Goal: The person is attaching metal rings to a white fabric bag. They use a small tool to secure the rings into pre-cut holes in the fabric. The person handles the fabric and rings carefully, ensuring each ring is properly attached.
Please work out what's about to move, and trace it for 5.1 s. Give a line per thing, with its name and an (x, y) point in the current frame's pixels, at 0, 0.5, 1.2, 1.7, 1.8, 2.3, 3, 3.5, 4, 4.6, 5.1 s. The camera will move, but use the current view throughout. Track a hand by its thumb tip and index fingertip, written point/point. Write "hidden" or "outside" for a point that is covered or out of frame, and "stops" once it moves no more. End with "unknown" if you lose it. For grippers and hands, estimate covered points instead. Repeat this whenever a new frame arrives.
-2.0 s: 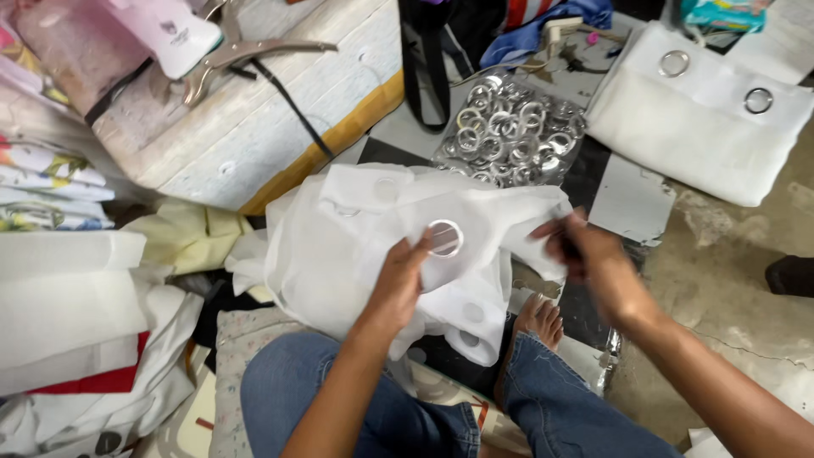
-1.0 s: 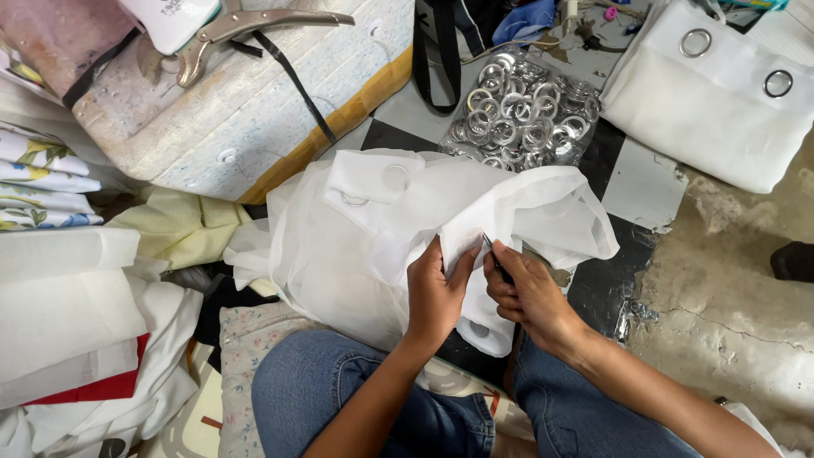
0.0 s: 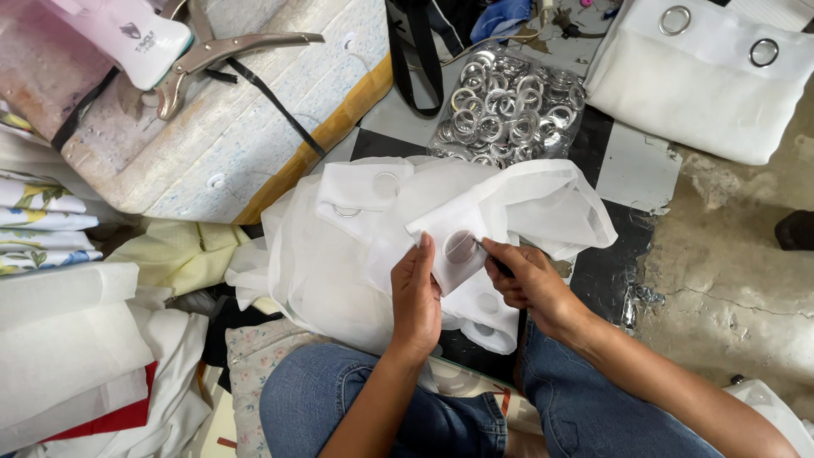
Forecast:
sheer white fabric with holes: (410, 248) (412, 246) (396, 250) (381, 256) (378, 256) (369, 263) (366, 262) (366, 263) (367, 264) (366, 262) (352, 270)
left hand: (428, 244)/(450, 242) (427, 252)/(448, 253) (445, 245)/(461, 259) (454, 237)/(460, 267) (454, 238)/(458, 269) (466, 246)/(465, 281) (470, 254)/(472, 285) (471, 253)/(466, 284) (457, 237)/(453, 272) (455, 232)/(458, 261) (429, 220)/(445, 252)
right hand: (487, 240)/(493, 277) (489, 240)/(500, 278) (498, 244)/(518, 282) (492, 247)/(523, 281) (494, 246)/(528, 281) (489, 261)/(531, 290) (483, 270)/(527, 285) (479, 277)/(521, 276) (500, 273)/(530, 259) (492, 272)/(524, 260) (483, 266)/(518, 261)

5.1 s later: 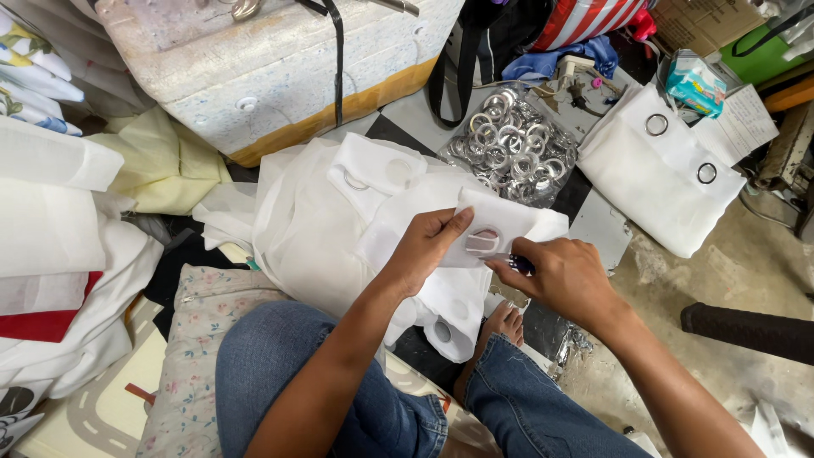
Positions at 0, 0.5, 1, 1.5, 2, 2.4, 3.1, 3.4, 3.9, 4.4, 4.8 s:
sheer white fabric with holes: (385, 232) (392, 239) (410, 240) (414, 237) (420, 236) (418, 237) (429, 236) (423, 226) (402, 235) (399, 237) (389, 239)
small blue-handled thread snips: (515, 263) (505, 259) (506, 254) (499, 252) (498, 253) (496, 253) hidden hidden hidden hidden hidden
left hand: (477, 206)/(479, 239) (464, 210)/(473, 226) (456, 208)/(473, 215) (448, 213)/(467, 207) (454, 222)/(465, 201) (444, 230)/(453, 208) (333, 168)/(347, 164) (429, 203)/(415, 173) (424, 188)/(427, 186) (432, 195)/(451, 200) (421, 180)/(442, 182)
right hand: (497, 264)/(527, 270) (486, 260)/(515, 273) (488, 253)/(514, 273) (482, 243)/(508, 272) (477, 243)/(498, 272) (475, 244)/(492, 271) (546, 177)/(538, 190) (500, 202)/(502, 190) (502, 208)/(496, 209) (484, 199)/(487, 192) (518, 189)/(527, 201)

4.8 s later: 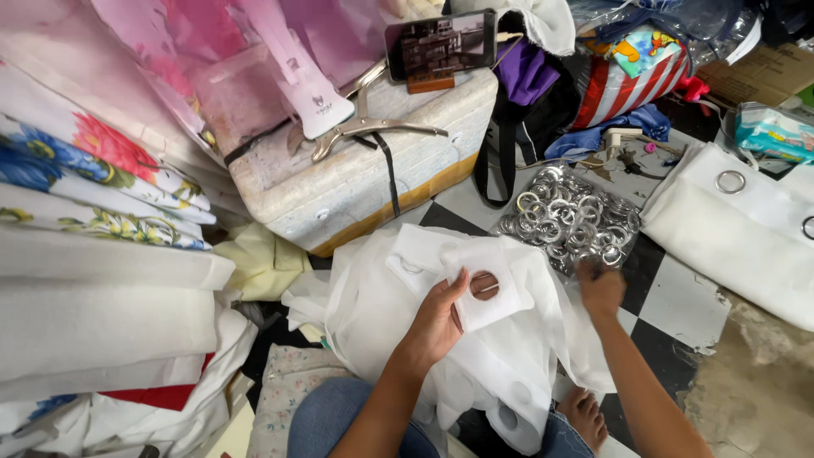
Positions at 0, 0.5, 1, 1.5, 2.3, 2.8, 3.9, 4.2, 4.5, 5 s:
sheer white fabric with holes: (441, 324) (447, 325) (439, 329) (439, 330) (428, 327) (428, 330) (458, 309) (433, 320) (447, 313) (452, 314)
small blue-handled thread snips: hidden hidden (558, 301) (553, 310) (562, 314) (558, 314) (696, 221) (573, 326) (527, 326) (525, 323)
silver grommet ring: (589, 268) (492, 287) (502, 307) (499, 311) (506, 303) (502, 306) (645, 190) (538, 214) (450, 233) (454, 242)
left hand: (466, 270)/(488, 269) (468, 272)/(495, 278) (489, 293)/(508, 290) (492, 300)/(501, 290) (497, 302)/(484, 301) (495, 293)/(485, 303) (525, 348)/(536, 329) (502, 294)/(495, 275) (504, 299)/(496, 289) (504, 305)/(493, 295)
right hand: (579, 263)/(592, 274) (514, 316)/(493, 304) (520, 310)/(537, 306) (517, 312)/(539, 329) (522, 303)/(550, 324) (517, 312)/(552, 334) (655, 201)/(665, 210) (565, 285)/(542, 303) (526, 314)/(506, 329) (524, 309)/(513, 335)

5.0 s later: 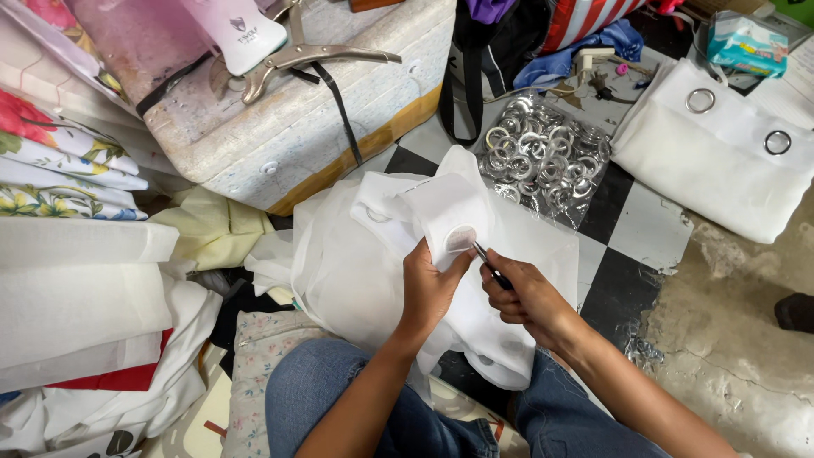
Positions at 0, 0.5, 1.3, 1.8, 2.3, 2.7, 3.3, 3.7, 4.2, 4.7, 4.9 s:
sheer white fabric with holes: (417, 265) (428, 258) (434, 254) (435, 255) (432, 256) stops
small blue-handled thread snips: (492, 267) (500, 260) (510, 259) (511, 261) (505, 256) (513, 259) (526, 263) (527, 262) (526, 260) (520, 267) (512, 273)
silver grommet ring: (413, 188) (426, 190) (442, 186) (446, 187) (446, 190) (451, 190) (467, 193) (479, 197) (481, 197) (492, 205) (495, 206)
left hand: (470, 251)/(459, 241) (480, 251)/(476, 255) (481, 244)/(475, 231) (469, 245)/(471, 235) (457, 248)/(472, 255) (457, 254)/(470, 261) (465, 258)/(474, 272) (472, 259)/(477, 280) (478, 260)/(485, 278) (477, 262)/(482, 291) (481, 264)/(483, 297)
right hand: (491, 253)/(480, 281) (498, 240)/(488, 266) (507, 239)/(502, 267) (507, 242)/(503, 272) (505, 237)/(510, 281) (504, 243)/(522, 285) (504, 255)/(534, 285) (500, 261)/(539, 281) (498, 266)/(539, 284) (496, 276)/(535, 283) (495, 284)/(533, 287)

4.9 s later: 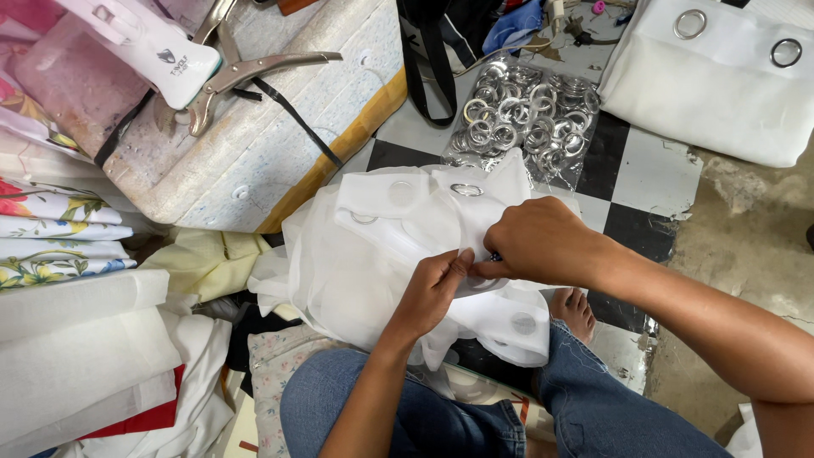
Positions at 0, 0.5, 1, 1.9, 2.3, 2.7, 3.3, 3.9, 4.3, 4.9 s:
sheer white fabric with holes: (413, 258) (402, 266) (397, 267) (402, 268) (404, 266) (409, 260) (416, 257) (425, 253) (426, 251) (417, 261)
small blue-handled thread snips: (495, 257) (487, 258) (493, 264) (491, 255) (491, 254) (491, 253) (494, 257) (548, 190) (566, 183) (588, 176)
silver grommet ring: (467, 190) (445, 189) (446, 190) (429, 183) (422, 184) hidden hidden hidden hidden hidden
left hand: (462, 253)/(470, 286) (451, 238)/(447, 276) (461, 245)/(452, 273) (430, 226)/(446, 246) (423, 231)/(439, 255) (428, 233)/(449, 225) (445, 259)/(450, 236) (439, 246)/(445, 221) (437, 236)/(437, 233) (437, 230)/(440, 228)
right hand: (479, 271)/(519, 267) (487, 268)/(511, 253) (490, 275)/(517, 258) (476, 262)/(505, 260) (474, 258)/(503, 263) (471, 256)/(501, 266) (472, 251)/(489, 269) (562, 168)/(538, 198) (503, 177)/(510, 179) (554, 178)/(563, 180)

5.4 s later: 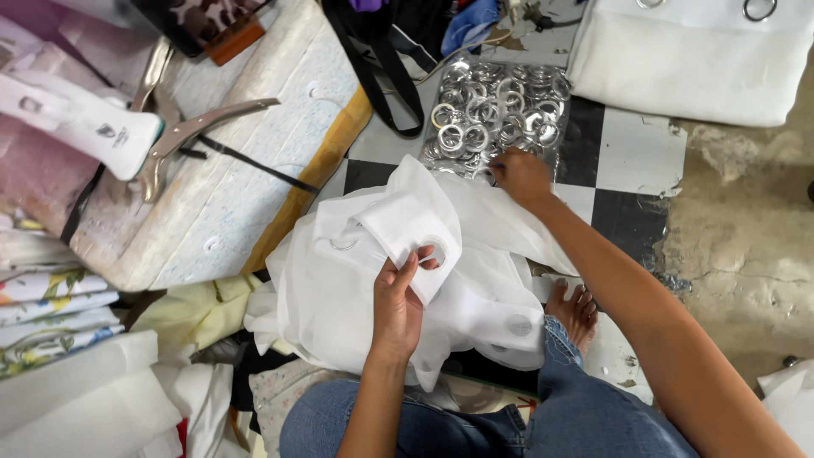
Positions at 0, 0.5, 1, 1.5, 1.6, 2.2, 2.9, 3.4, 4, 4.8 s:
sheer white fabric with holes: (401, 274) (391, 277) (398, 279) (397, 289) (394, 291) (396, 297) (397, 300) (386, 297) (382, 305) (385, 288)
small blue-handled thread snips: hidden hidden hidden (475, 243) (478, 242) (497, 244) (501, 243) (551, 186) (469, 276) (483, 272)
silver grommet ring: hidden hidden (399, 193) (404, 203) (403, 205) (427, 203) hidden hidden hidden hidden
silver grommet ring: hidden hidden (515, 159) (439, 265) (441, 264) (451, 272) (454, 261) (477, 205) hidden hidden
left hand: (414, 253)/(419, 249) (411, 250)/(416, 239) (416, 256)/(426, 242) (409, 262)/(441, 259) (416, 263)/(445, 254) (433, 266)/(446, 250) (472, 275)/(449, 263) (471, 285)/(445, 261) (445, 277)/(414, 241) (443, 281)/(416, 244)
right hand: (496, 170)/(493, 165) (503, 176)/(509, 171) (504, 160)/(510, 162) (442, 253)/(460, 258) (446, 252)/(465, 258) (449, 262)/(474, 268) (467, 247)/(499, 263) (494, 182)/(521, 217) (463, 249)/(445, 283) (453, 287)/(464, 280)

